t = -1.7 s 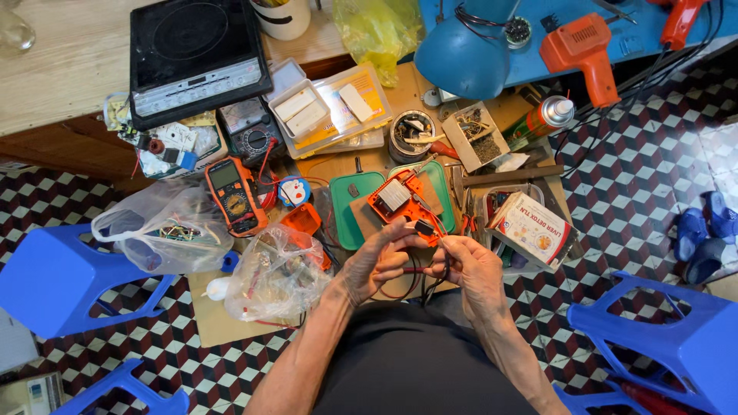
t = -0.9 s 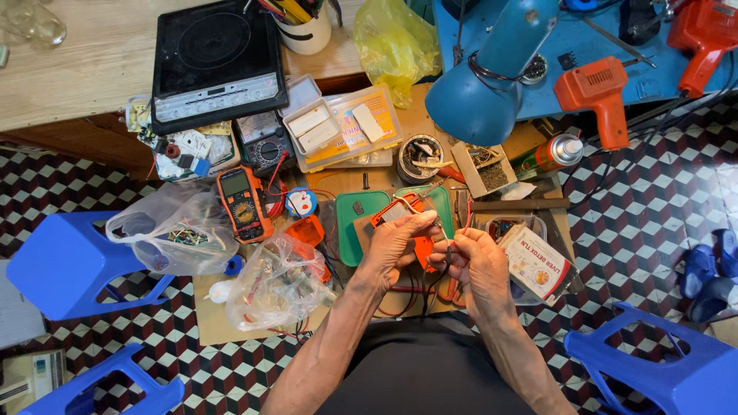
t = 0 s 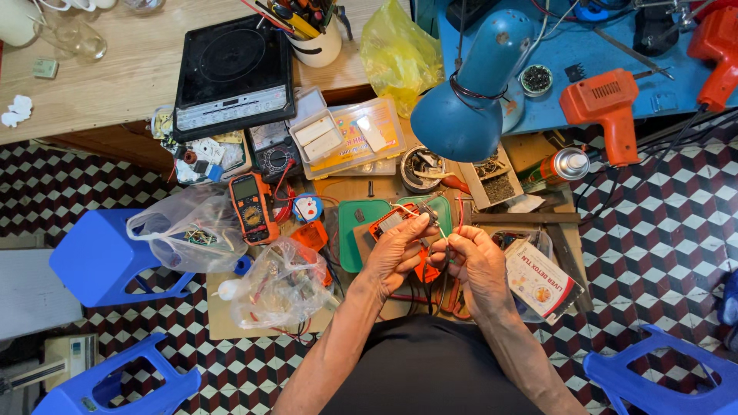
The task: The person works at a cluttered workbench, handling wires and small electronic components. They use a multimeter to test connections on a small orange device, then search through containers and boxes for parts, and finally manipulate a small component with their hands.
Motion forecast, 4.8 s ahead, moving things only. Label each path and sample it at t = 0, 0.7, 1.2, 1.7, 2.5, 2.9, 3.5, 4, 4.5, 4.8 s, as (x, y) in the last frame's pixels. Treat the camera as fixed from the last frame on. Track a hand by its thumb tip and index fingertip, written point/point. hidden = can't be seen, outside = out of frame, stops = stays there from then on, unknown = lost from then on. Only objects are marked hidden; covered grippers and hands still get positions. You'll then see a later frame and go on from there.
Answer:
left hand: (420, 217)/(432, 222) (428, 218)/(435, 217) (425, 218)/(431, 222) (422, 214)/(424, 232) (420, 214)/(424, 229) (419, 216)/(427, 228) (416, 219)/(431, 217) (415, 218)/(430, 219) (411, 216)/(421, 217) (404, 214)/(412, 216)
right hand: (455, 236)/(453, 233) (450, 237)/(442, 237) (448, 236)/(443, 245) (448, 234)/(439, 242) (446, 233)/(439, 241) (447, 234)/(438, 240) (447, 235)/(441, 236) (451, 231)/(443, 234) (456, 227)/(440, 232) (455, 238)/(436, 240)

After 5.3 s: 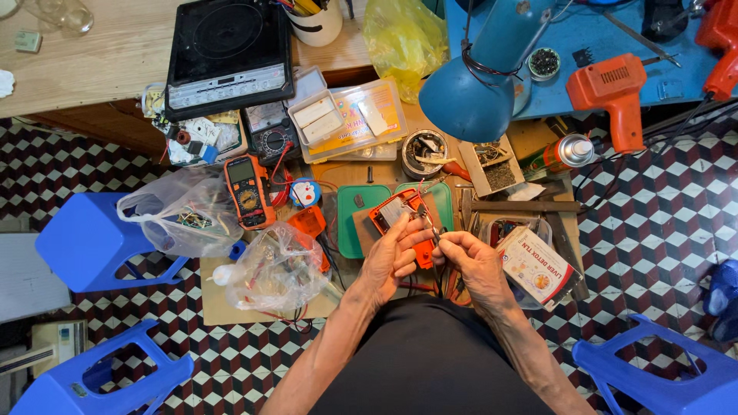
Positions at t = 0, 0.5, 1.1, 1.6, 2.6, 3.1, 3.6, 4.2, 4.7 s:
black power cord with white-sleeved wire ends: (434, 232) (440, 236) (438, 243) (440, 243) (457, 270) (454, 290) (444, 292) (446, 283) (446, 279)
left hand: (400, 214)/(423, 225) (410, 235)/(421, 220) (429, 231)/(440, 221) (429, 242)/(448, 234) (419, 248)/(424, 244) (407, 266)/(418, 263) (405, 276)/(411, 276) (412, 278)/(416, 280) (414, 279)/(425, 272)
right hand: (447, 243)/(437, 240) (452, 244)/(442, 241) (448, 248)/(435, 248) (443, 255)/(437, 247) (461, 277)/(454, 268) (452, 305)/(449, 294) (439, 307)/(439, 294) (442, 298)/(441, 286) (442, 294)/(442, 281)

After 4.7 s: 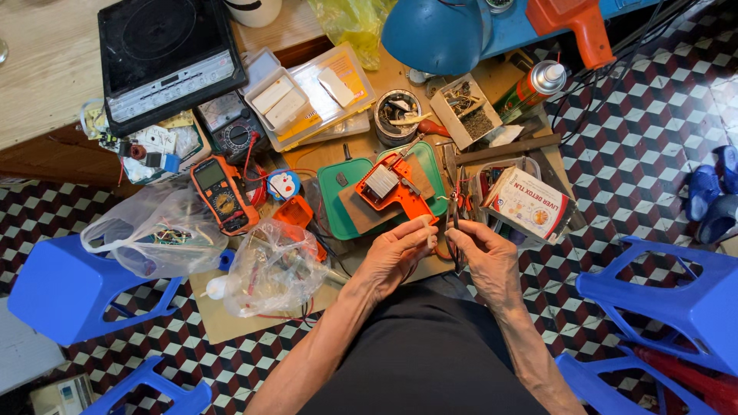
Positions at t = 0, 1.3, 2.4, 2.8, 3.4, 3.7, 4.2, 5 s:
black power cord with white-sleeved wire ends: (454, 221) (439, 228) (421, 213) (434, 227) (440, 229) (467, 218) (466, 218) (480, 174)
left hand: (422, 230)/(431, 223) (430, 226)/(438, 228) (419, 220)/(427, 215) (434, 239)/(441, 241) (434, 241)/(439, 250) (365, 235)/(368, 222) (337, 210)/(339, 199) (398, 98)/(393, 97)
right hand: (454, 237)/(451, 226) (444, 245)/(437, 237) (438, 251)/(431, 242) (444, 224)/(430, 224) (448, 228)/(438, 227) (465, 228)/(458, 230) (467, 230)/(460, 231) (482, 184)/(472, 190)

